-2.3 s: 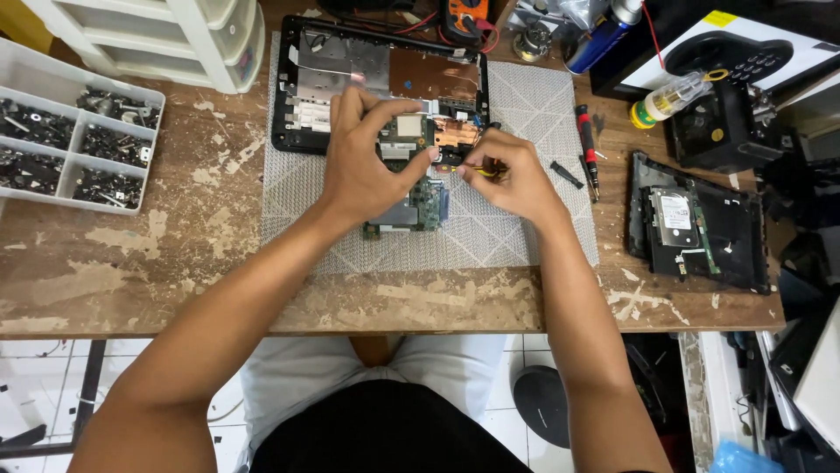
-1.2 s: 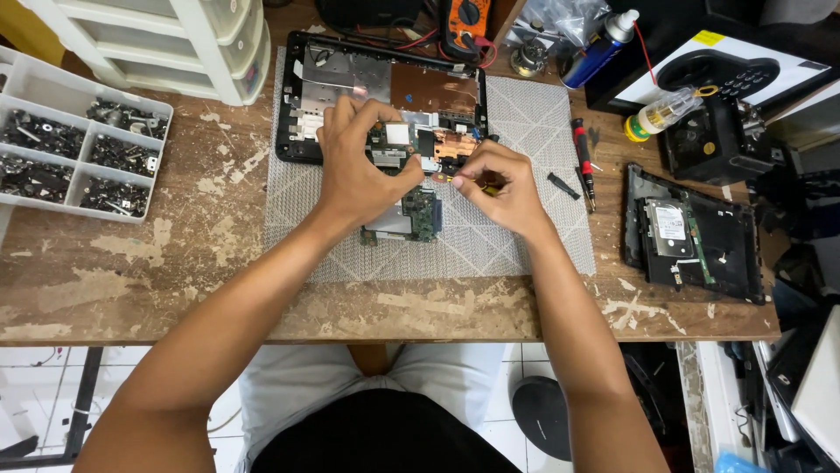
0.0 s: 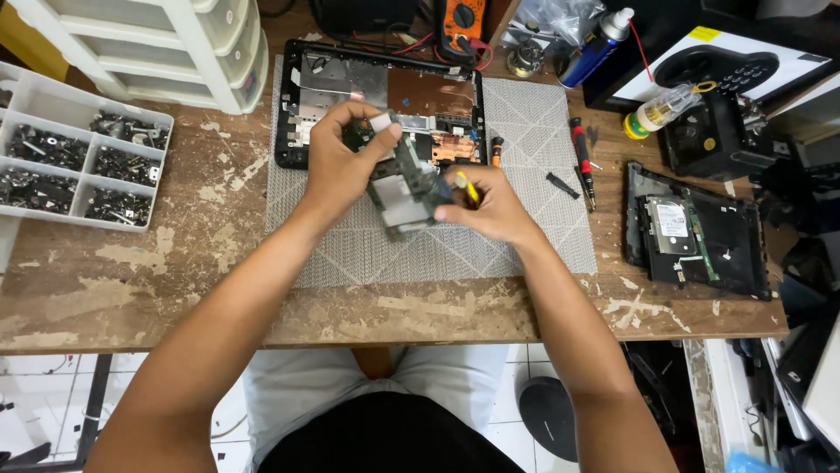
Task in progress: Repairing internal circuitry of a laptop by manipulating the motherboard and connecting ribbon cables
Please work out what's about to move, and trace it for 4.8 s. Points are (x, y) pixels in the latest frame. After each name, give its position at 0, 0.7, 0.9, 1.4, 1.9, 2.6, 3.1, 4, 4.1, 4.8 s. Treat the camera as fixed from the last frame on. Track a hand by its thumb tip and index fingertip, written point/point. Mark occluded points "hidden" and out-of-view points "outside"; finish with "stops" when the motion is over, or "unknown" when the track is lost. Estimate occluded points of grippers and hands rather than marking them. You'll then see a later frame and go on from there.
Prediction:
green laptop motherboard: (399, 177) (441, 173) (434, 170) (438, 171) (434, 172) (436, 171) (433, 172) (431, 173) (430, 174) (424, 178)
yellow and red toothbrush: (469, 189) (520, 155) (511, 164) (504, 171) (502, 172) (501, 172) (511, 164) (490, 166) stops
left hand: (398, 132)/(382, 123) (421, 164)/(425, 156) (412, 157)/(420, 153) (407, 162)/(416, 160) (406, 157)/(423, 155) (406, 154)/(426, 155) (405, 167)/(419, 142) (419, 165)/(418, 154) stops
right hand: (430, 211)/(432, 199) (481, 156)/(482, 149) (472, 160)/(474, 152) (467, 159)/(467, 147) (466, 158)/(465, 144) (464, 159)/(466, 143) (496, 166)/(506, 142) (488, 165)/(484, 161) (475, 165)/(469, 161) (446, 158)/(440, 161)

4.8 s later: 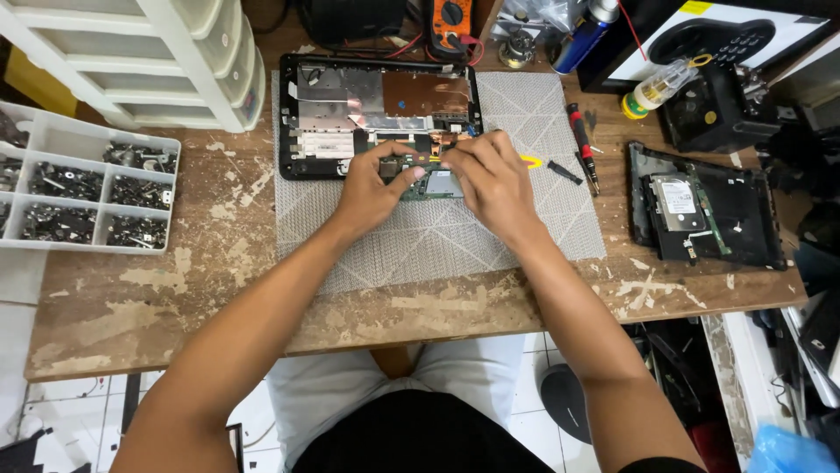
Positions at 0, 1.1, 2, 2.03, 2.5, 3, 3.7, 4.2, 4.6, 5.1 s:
yellow and red toothbrush: (486, 160) (485, 173) (545, 196) stops
small black plastic strip: (564, 172) (564, 172) (561, 168) (561, 170) (558, 144) (454, 129) (440, 155) stops
right hand: (447, 158)/(442, 161) (446, 167)/(443, 167) (556, 176)/(555, 169) (561, 177)/(562, 167) (561, 152)/(566, 149) (446, 134)/(448, 122) (430, 156)/(433, 153) (426, 150)/(427, 148) (419, 159)/(418, 153) (428, 151)/(430, 149)

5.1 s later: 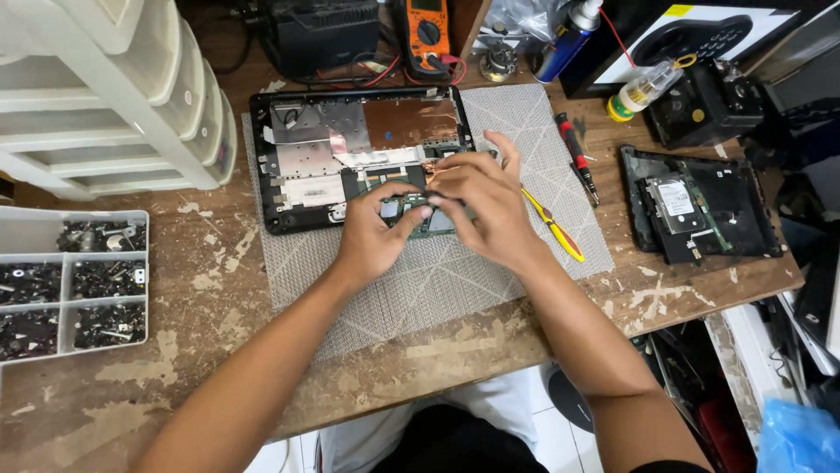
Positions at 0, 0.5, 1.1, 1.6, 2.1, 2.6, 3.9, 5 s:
small black plastic strip: (440, 197) (451, 191) (450, 186) (451, 179) (455, 178) (455, 183) hidden (436, 201)
left hand: (428, 207)/(425, 193) (427, 205)/(423, 193) (430, 208)/(422, 192) (425, 204)/(419, 192) (428, 205)/(420, 194) (424, 206)/(416, 194) (429, 208)/(421, 196) (440, 217)/(433, 210)
right hand: (429, 197)/(432, 196) (442, 191)/(446, 190) (443, 188)/(447, 184) (450, 181)/(449, 181) (452, 179)/(453, 179) (444, 187)/(448, 187) (438, 176)/(433, 178) (426, 202)/(430, 200)

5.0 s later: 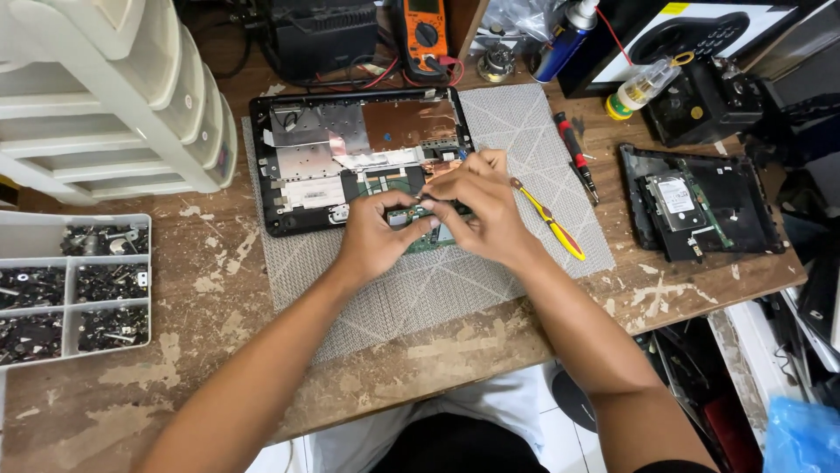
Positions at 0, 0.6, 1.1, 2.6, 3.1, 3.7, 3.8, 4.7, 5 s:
small black plastic strip: (434, 201) (448, 202) (439, 204) (465, 192) (455, 197) (465, 193) (471, 191) (477, 201) (464, 208)
left hand: (439, 217)/(432, 210) (437, 223)/(429, 211) (439, 222)/(433, 209) (440, 223)/(430, 202) (441, 221)/(431, 201) (439, 222)/(429, 202) (440, 221)/(429, 200) (435, 226)/(421, 204) (419, 208)/(416, 193)
right hand: (425, 202)/(429, 200) (436, 206)/(444, 204) (431, 208)/(437, 207) (445, 194)/(454, 189) (438, 200)/(443, 200) (444, 193)/(451, 190) (453, 191)/(458, 190) (461, 203)/(466, 203) (458, 214)/(464, 214)

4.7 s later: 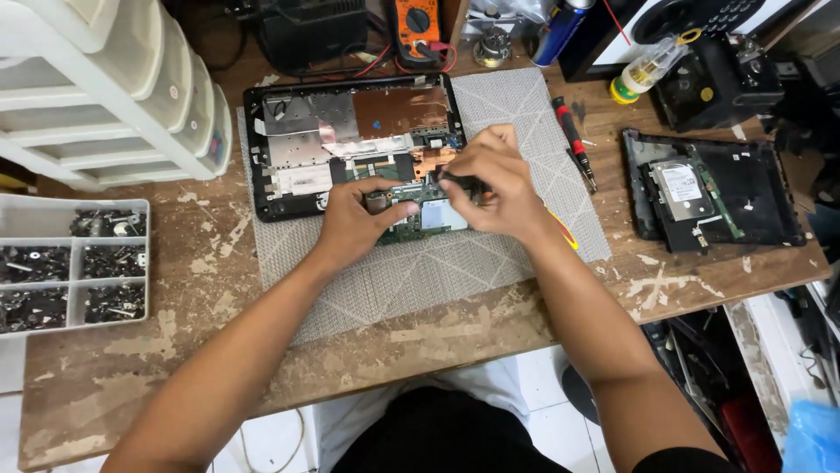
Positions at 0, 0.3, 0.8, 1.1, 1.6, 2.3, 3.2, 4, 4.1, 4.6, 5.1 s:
green laptop motherboard: (415, 214) (409, 202) (407, 202) (405, 199) (408, 197) (406, 197) (403, 192) (406, 190) (407, 184) (415, 189) (436, 219)
small black plastic strip: (457, 180) (442, 187) (435, 190) (437, 185) (443, 179) (420, 188) (423, 203) (460, 148) (465, 141) (517, 132) hidden
left hand: (418, 205)/(406, 183) (403, 187)/(401, 172) (399, 179)/(399, 165) (397, 177)/(396, 156) (398, 177)/(395, 156) (395, 177)/(392, 155) (394, 175)/(391, 153) (394, 178)/(385, 156) (395, 174)/(387, 151) (400, 187)/(393, 165) (416, 222)/(416, 216)
right hand: (441, 182)/(446, 182) (436, 193)/(442, 193) (428, 194)/(432, 199) (433, 191)/(433, 195) (435, 185)/(434, 184) (414, 193)/(416, 197) (415, 206)/(417, 216) (444, 166)/(448, 169) (454, 150)/(461, 148) (516, 147)/(508, 134) (513, 156)/(511, 149)

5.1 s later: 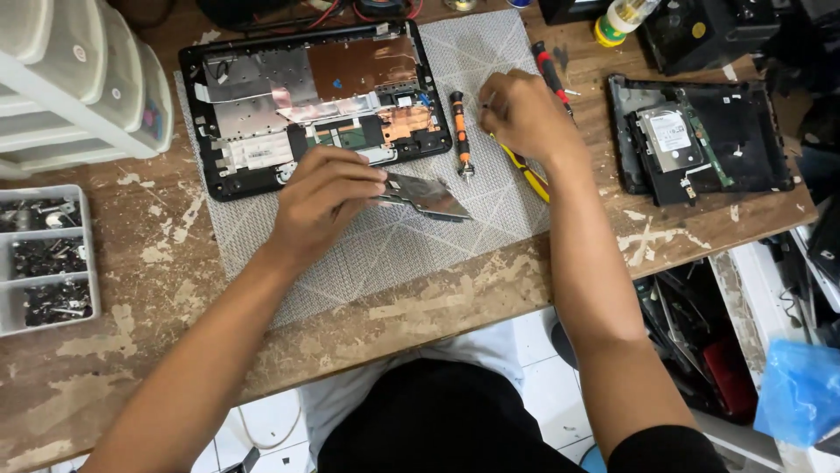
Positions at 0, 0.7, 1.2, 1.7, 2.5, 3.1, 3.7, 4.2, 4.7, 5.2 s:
green laptop motherboard: (404, 193) (401, 181) (373, 116) (368, 121) (367, 122) (369, 123) (376, 125) (383, 128) (385, 129) (382, 135)
left hand: (383, 198)/(381, 192) (364, 184)/(375, 180) (363, 162)/(353, 139) (362, 162)/(351, 154) (363, 162)/(353, 155) (358, 165)/(350, 149) (365, 168)/(358, 155) (373, 171)/(367, 162) stops
right hand: (486, 117)/(483, 110) (425, 166)/(420, 164) (407, 134)/(416, 129) (404, 139)/(413, 136) (401, 139)/(410, 138) (406, 131)/(412, 141) (404, 134)/(413, 141) (409, 136)/(405, 133) (420, 143)/(409, 132) (402, 146)/(393, 144)

